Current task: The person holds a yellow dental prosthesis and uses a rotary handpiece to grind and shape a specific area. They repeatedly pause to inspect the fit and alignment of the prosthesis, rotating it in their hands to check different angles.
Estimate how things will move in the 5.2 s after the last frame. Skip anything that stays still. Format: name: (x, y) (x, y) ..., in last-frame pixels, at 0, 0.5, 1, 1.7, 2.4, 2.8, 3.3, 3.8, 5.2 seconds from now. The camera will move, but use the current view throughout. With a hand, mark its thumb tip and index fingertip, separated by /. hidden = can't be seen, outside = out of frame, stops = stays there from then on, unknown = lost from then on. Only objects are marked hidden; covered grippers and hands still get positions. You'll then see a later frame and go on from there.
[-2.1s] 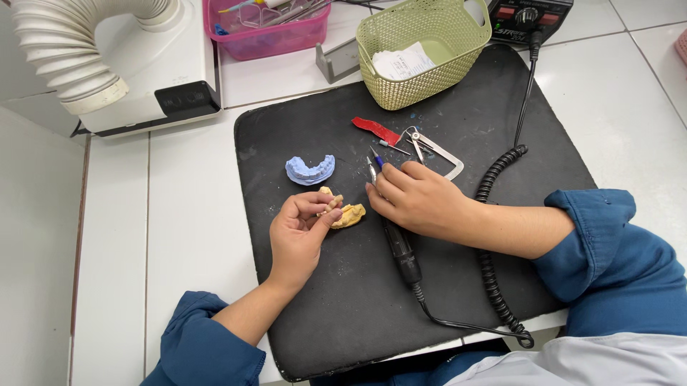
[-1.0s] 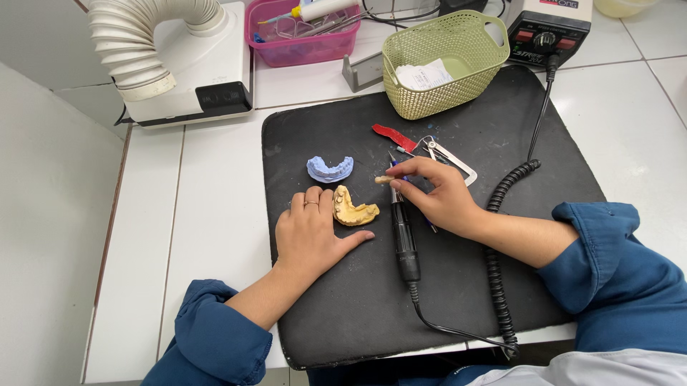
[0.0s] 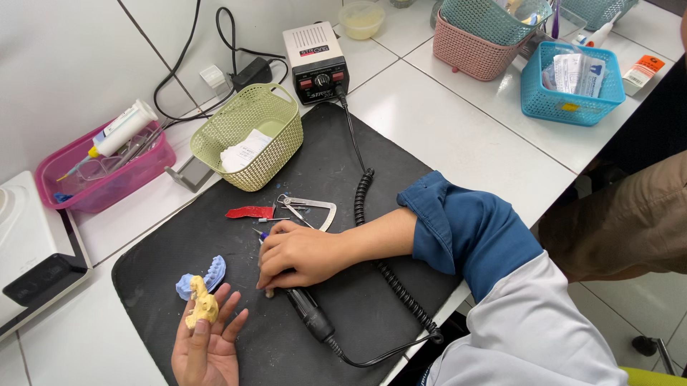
yellow dental cast: (201, 306) (202, 307) (201, 305) (200, 305) (205, 304) (207, 304) (208, 304) (210, 305) (261, 331)
small tooth-colored dental bridge: (268, 292) hidden hidden hidden (265, 279) (258, 274) (259, 265) (248, 259) (254, 308)
left hand: (200, 317)/(198, 291) (199, 320)/(198, 294) (195, 321)/(198, 295) (193, 320)/(198, 295) (205, 318)/(196, 291) (206, 319)/(196, 292) (208, 318)/(197, 291) (210, 319)/(198, 291) (278, 341)/(267, 288)
right hand: (272, 289)/(265, 287) (273, 286)/(268, 285) (273, 286)/(266, 286) (275, 283)/(266, 284) (269, 280)/(257, 281) (266, 272)/(257, 272) (265, 265)/(257, 263) (265, 266)/(255, 259) (268, 303)/(253, 298)

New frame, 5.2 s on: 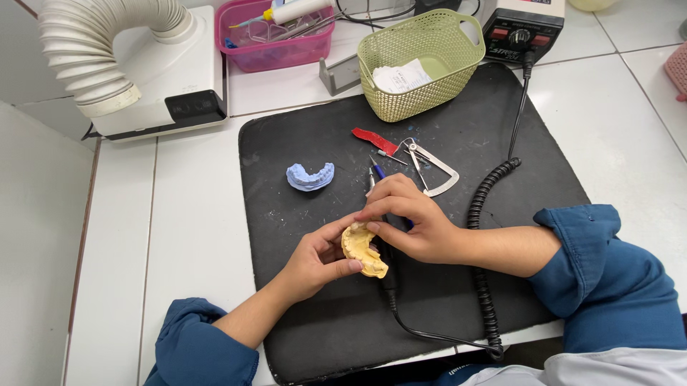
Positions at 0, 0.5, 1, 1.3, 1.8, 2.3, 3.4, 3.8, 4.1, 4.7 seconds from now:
yellow dental cast: (362, 251) (361, 252) (360, 227) (392, 177) (404, 221) (398, 225) (397, 225) (397, 229) stops
small tooth-colored dental bridge: (357, 227) (355, 230) (357, 203) (390, 134) (414, 176) (408, 179) (403, 183) stops
left hand: (360, 266)/(366, 216) (359, 266)/(363, 215) (353, 235)/(366, 180) (375, 186)/(386, 117) (401, 195)/(403, 169) (393, 193)/(388, 176) (393, 199)/(381, 183) (389, 198)/(383, 185) (394, 196)/(388, 181) (399, 196)/(387, 178)
right hand: (370, 229)/(362, 219) (370, 237)/(357, 223) (375, 211)/(362, 192) (410, 148)/(401, 118) (426, 198)/(436, 181) (428, 197)/(434, 190) (416, 194)/(434, 194) (416, 196)/(439, 198) stops

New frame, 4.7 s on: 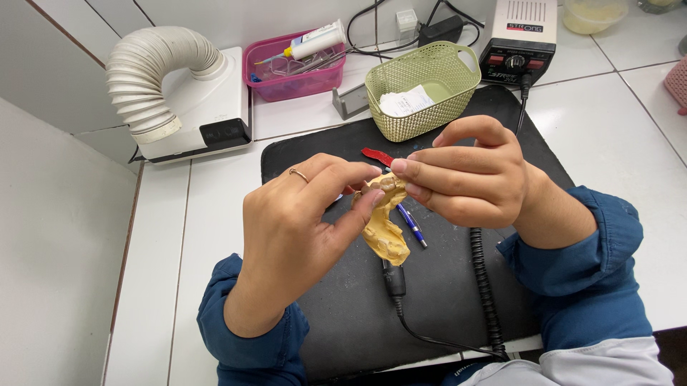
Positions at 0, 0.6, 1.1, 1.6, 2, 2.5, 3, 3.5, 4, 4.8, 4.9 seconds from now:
yellow dental cast: (383, 222) (387, 221) (408, 229) (410, 242) (407, 243) (412, 245) (410, 242) (424, 217) (435, 230) (424, 215) (424, 211)
small tooth-colored dental bridge: (386, 184) (392, 183) (412, 183) (416, 196) (411, 197) (413, 203) (415, 211) (428, 222) hidden hidden hidden
left hand: (382, 190)/(371, 175) (384, 191)/(368, 195) (411, 253)/(412, 179) (413, 262)/(414, 196) (406, 263)/(408, 196) (405, 266)/(404, 189) (397, 312)/(387, 178) (432, 244)/(430, 184) (438, 240)/(451, 218) (435, 244)/(446, 216) (428, 237)/(441, 216)
right hand: (404, 195)/(422, 194) (411, 191)/(426, 195) (425, 201)/(424, 187) (426, 217)/(427, 200) (421, 216)/(422, 200) (427, 220)/(430, 198) (427, 219)/(436, 214) (437, 223)/(447, 231) (445, 248)/(452, 231) (448, 241)/(453, 229) (449, 236)/(454, 227)

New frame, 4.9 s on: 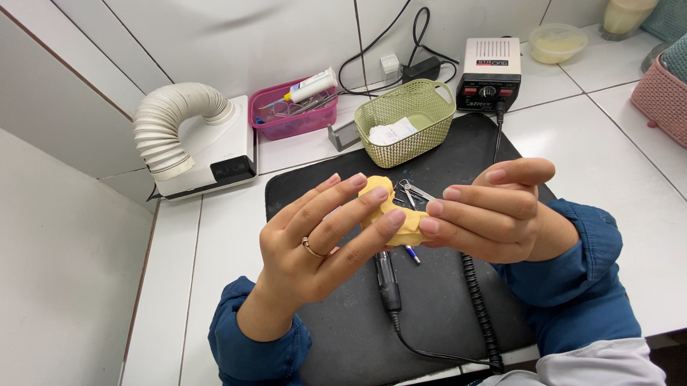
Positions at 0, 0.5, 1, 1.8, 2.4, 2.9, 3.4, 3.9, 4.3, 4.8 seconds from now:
yellow dental cast: (393, 217) (396, 210) (401, 206) (404, 239) (406, 231) (410, 194) (438, 186) (434, 181) (429, 174) (423, 142)
small tooth-colored dental bridge: hidden hidden hidden (422, 213) (420, 204) (408, 175) (448, 171) (442, 183) (437, 175) (437, 132)
left hand: (399, 239)/(403, 217) (395, 228)/(399, 213) (395, 228)/(397, 216) (397, 279)/(381, 215) (403, 268)/(380, 208) (399, 241)/(379, 193) (438, 269)/(442, 236) (440, 277)/(434, 217) (432, 251)/(435, 205) (455, 174)/(433, 89)
right hand: (420, 238)/(422, 229) (426, 235)/(430, 227) (423, 233)/(437, 211) (430, 224)/(446, 203) (429, 212)/(443, 195) (428, 181)/(418, 157) (456, 168)/(426, 148) (449, 182)/(434, 157) (447, 175)/(438, 152) (441, 118)/(417, 101)

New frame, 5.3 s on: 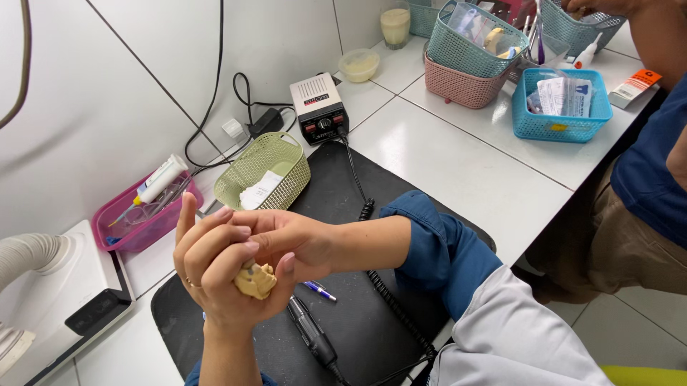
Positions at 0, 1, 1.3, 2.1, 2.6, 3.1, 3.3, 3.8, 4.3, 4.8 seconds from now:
yellow dental cast: (254, 279) (234, 283) (235, 256) (241, 257) (251, 254) (270, 273) (270, 274) (271, 276) (272, 277) (255, 253)
small tooth-colored dental bridge: (253, 208) (239, 247) (245, 222) (224, 226) (240, 220) (260, 236) (266, 237) stops
left hand: (289, 245)/(251, 243) (279, 282)/(231, 250) (259, 270)/(231, 218) (196, 257)/(236, 184) (197, 267)/(245, 188) (238, 292)/(265, 205) (241, 293)/(266, 205) (235, 293)/(268, 207) (234, 293)/(273, 210) (245, 285)/(254, 211)
right hand: (249, 238)/(222, 240) (261, 258)/(246, 238) (261, 243)/(255, 211) (258, 246)/(233, 222) (268, 251)/(255, 215) (287, 262)/(275, 231) (290, 260)/(283, 227) (293, 264)/(283, 238) (295, 266)/(287, 239) (287, 241)/(289, 232)

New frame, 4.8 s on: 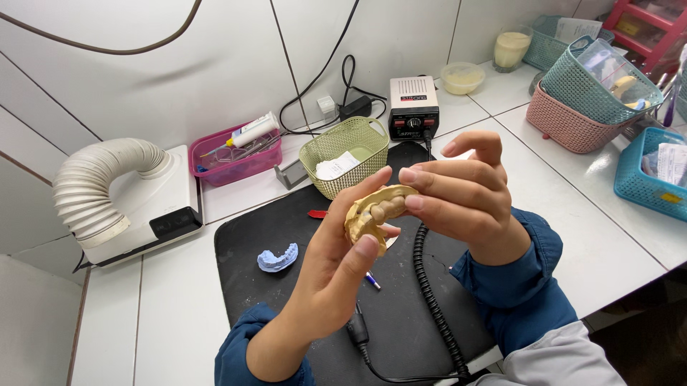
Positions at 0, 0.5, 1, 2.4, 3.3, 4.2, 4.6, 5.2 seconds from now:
yellow dental cast: (374, 214) (388, 254) (386, 260) (416, 203) (389, 223) (416, 224) (417, 224) (411, 226)
small tooth-colored dental bridge: (389, 207) (392, 262) hidden (430, 200) (381, 190) (397, 199) stops
left hand: (369, 238)/(381, 177) (394, 274)/(396, 225) (413, 282)/(410, 249) (392, 228)/(417, 204) (400, 261)/(369, 191) (425, 260)/(380, 217) (427, 262)/(380, 219) (417, 266)/(381, 218)
right hand: (396, 214)/(413, 205) (416, 258)/(435, 249) (416, 263)/(421, 258) (436, 195)/(422, 164) (403, 229)/(398, 196) (412, 206)/(412, 183) (413, 210)/(411, 185) (413, 212)/(412, 187)

